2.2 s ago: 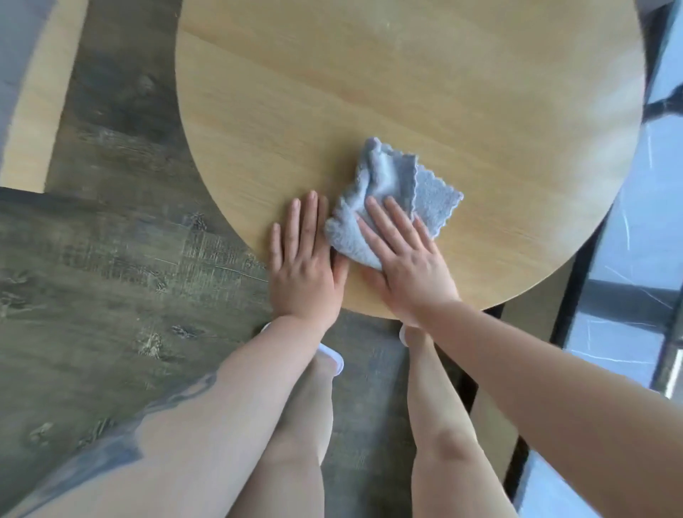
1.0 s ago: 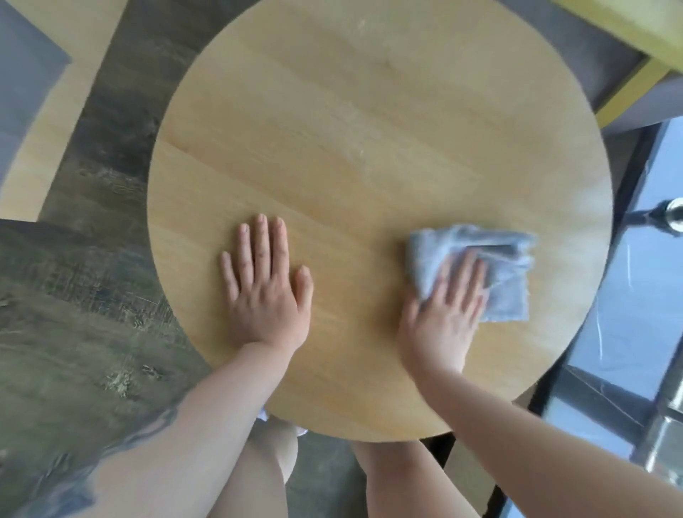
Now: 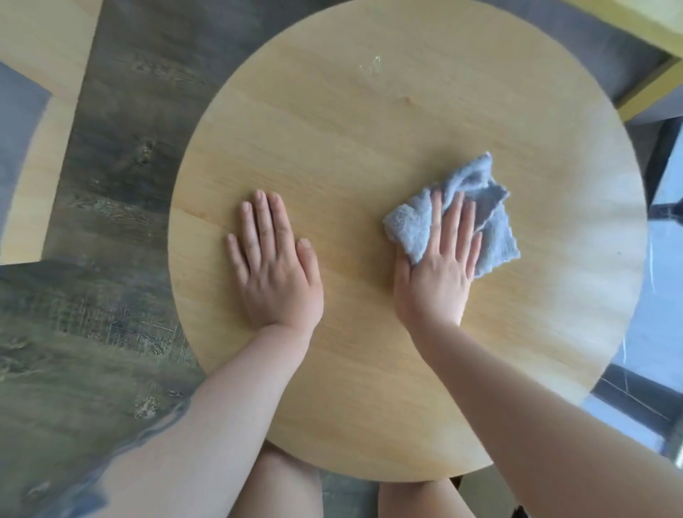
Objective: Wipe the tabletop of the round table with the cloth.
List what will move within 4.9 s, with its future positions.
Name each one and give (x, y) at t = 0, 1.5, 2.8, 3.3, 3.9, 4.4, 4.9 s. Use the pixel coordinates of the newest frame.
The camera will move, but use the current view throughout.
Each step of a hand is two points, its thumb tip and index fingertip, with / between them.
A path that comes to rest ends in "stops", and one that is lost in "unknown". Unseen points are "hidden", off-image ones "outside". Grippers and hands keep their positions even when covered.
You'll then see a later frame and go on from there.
light blue-gray cloth: (457, 218) (328, 88) (186, 231) (348, 184) (504, 328) (567, 345) (635, 322)
left hand: (297, 241)/(266, 199) (293, 198)/(266, 153) (214, 306)/(189, 291) (215, 303)/(168, 284) (359, 307)/(349, 262) (459, 336)/(460, 291) (462, 334)/(465, 290)
right hand: (402, 253)/(443, 198) (315, 150)/(291, 81) (203, 288)/(151, 249) (324, 247)/(322, 177) (456, 354)/(477, 306) (514, 367)/(540, 325) (591, 357)/(613, 305)

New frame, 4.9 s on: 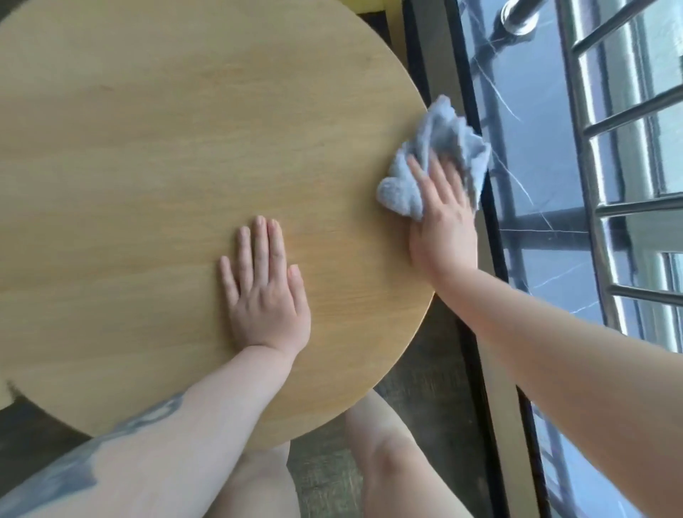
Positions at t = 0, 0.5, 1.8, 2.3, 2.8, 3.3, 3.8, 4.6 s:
light blue-gray cloth: (440, 160) (427, 124) (306, 69) outside outside outside outside (393, 27)
left hand: (287, 265)/(266, 224) (259, 248)/(241, 209) (204, 173)/(170, 137) (198, 164)/(162, 129) (191, 163)/(156, 129) (191, 162)/(159, 131) (193, 165)/(159, 133) (192, 166)/(154, 124)
right hand: (431, 217)/(412, 157) (415, 175)/(408, 99) (312, 146)/(286, 74) (326, 64)/outside (289, 5)/outside outside outside (381, 81)/(385, 14)

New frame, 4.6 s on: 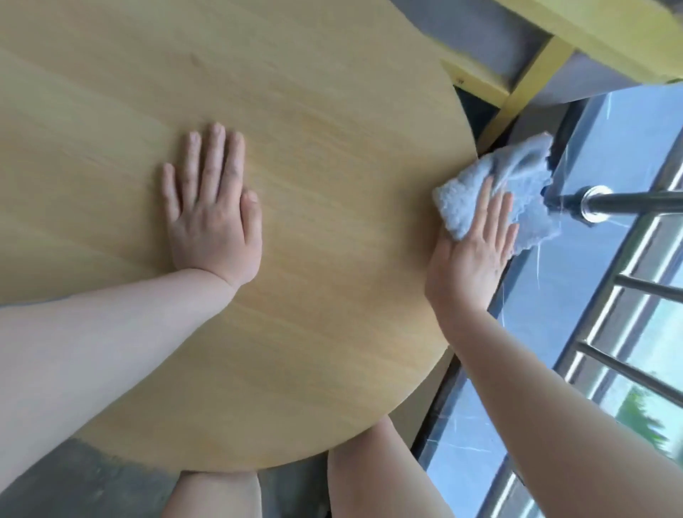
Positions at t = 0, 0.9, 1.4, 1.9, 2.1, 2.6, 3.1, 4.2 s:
light blue-gray cloth: (502, 197) (430, 311) (410, 369) (363, 411) (204, 367) (225, 371) (247, 402) (230, 378)
left hand: (245, 192)/(231, 133) (208, 312)/(202, 264) (209, 311)/(201, 265) (137, 350)/(118, 301) (138, 342)/(120, 298) (144, 345)/(126, 299) (129, 321)/(130, 260) (179, 261)/(220, 231)
right hand: (460, 230)/(503, 178) (387, 352)/(417, 303) (364, 385)/(411, 352) (314, 425)/(359, 395) (184, 416)/(174, 363) (191, 411)/(201, 368) (196, 411)/(240, 390) (166, 368)/(237, 368)

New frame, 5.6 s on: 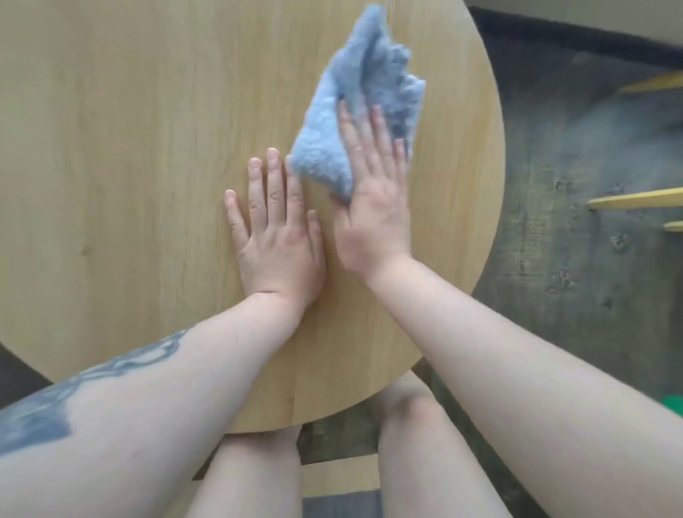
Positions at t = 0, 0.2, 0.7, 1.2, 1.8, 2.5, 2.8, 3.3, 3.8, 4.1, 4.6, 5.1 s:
light blue-gray cloth: (360, 107) (439, 230) (454, 274) (483, 272) (310, 354) (436, 316) (333, 352) (376, 378) (363, 349) (269, 341) (97, 288) outside
left hand: (304, 215)/(281, 161) (306, 214)/(281, 160) (287, 257)/(289, 211) (286, 259)/(285, 213) (284, 257)/(282, 210) (187, 348)/(175, 300) (186, 350)/(177, 302) (111, 327)/(110, 274) (112, 332)/(111, 278) (113, 330)/(109, 277) (104, 348)/(36, 348) (161, 369)/(111, 362)
right hand: (342, 184)/(354, 113) (414, 284)/(427, 229) (424, 318)/(451, 272) (443, 315)/(469, 264) (323, 397)/(299, 354) (395, 348)/(435, 310) (313, 407)/(318, 354) (327, 395)/(374, 369) (312, 343)/(368, 324) (251, 405)/(248, 343) (153, 331)/(83, 296) (15, 338)/outside

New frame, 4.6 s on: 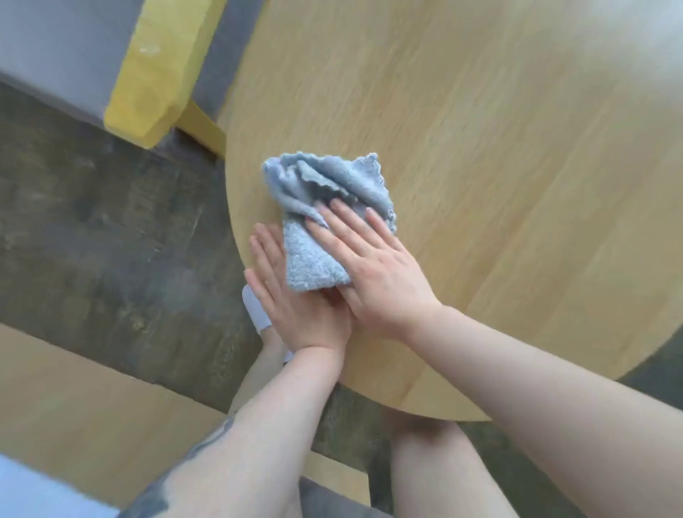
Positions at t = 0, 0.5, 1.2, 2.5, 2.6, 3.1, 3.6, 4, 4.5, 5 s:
light blue-gray cloth: (328, 214) (233, 194) (454, 106) (337, 267) (395, 385) (432, 362) (421, 242) (410, 153) (507, 139) (503, 174)
left hand: (299, 264)/(252, 238) (329, 303)/(290, 277) (304, 184)/(294, 133) (329, 178)/(368, 146) (320, 189)/(360, 154) (320, 190)/(366, 160) (420, 66)/(473, 67) (440, 15)/(488, 14) outside (367, 42)/outside
right hand: (346, 269)/(317, 215) (270, 225)/(213, 188) (448, 197)/(447, 105) (270, 281)/(320, 257) (342, 351)/(397, 362) (395, 313)/(442, 342) (367, 200)/(426, 213) (348, 139)/(411, 128) (429, 152)/(501, 133) (454, 146)/(514, 152)

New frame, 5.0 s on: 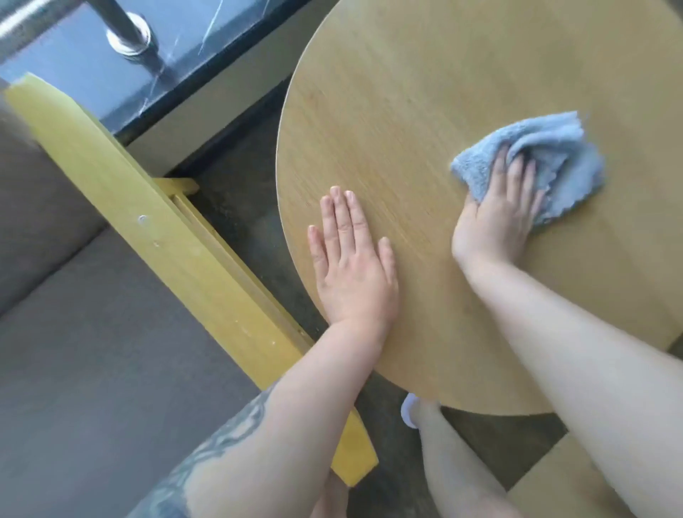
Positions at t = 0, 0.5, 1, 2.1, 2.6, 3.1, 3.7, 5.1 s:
light blue-gray cloth: (531, 166) (371, 70) (430, 82) (593, 210) (614, 290) (489, 274) (487, 276) (415, 426)
left hand: (379, 235)/(344, 192) (367, 235)/(316, 209) (362, 231)/(310, 209) (418, 309)/(378, 276) (418, 307)/(376, 274) (428, 376)/(416, 318) (380, 475)/(391, 425) (105, 244)/(143, 208)
right hand: (477, 192)/(509, 148) (348, 141)/(331, 87) (428, 172)/(398, 129) (576, 285)/(569, 232) (545, 326)/(565, 282) (453, 341)/(454, 289) (444, 330)/(463, 282) (385, 474)/(406, 449)

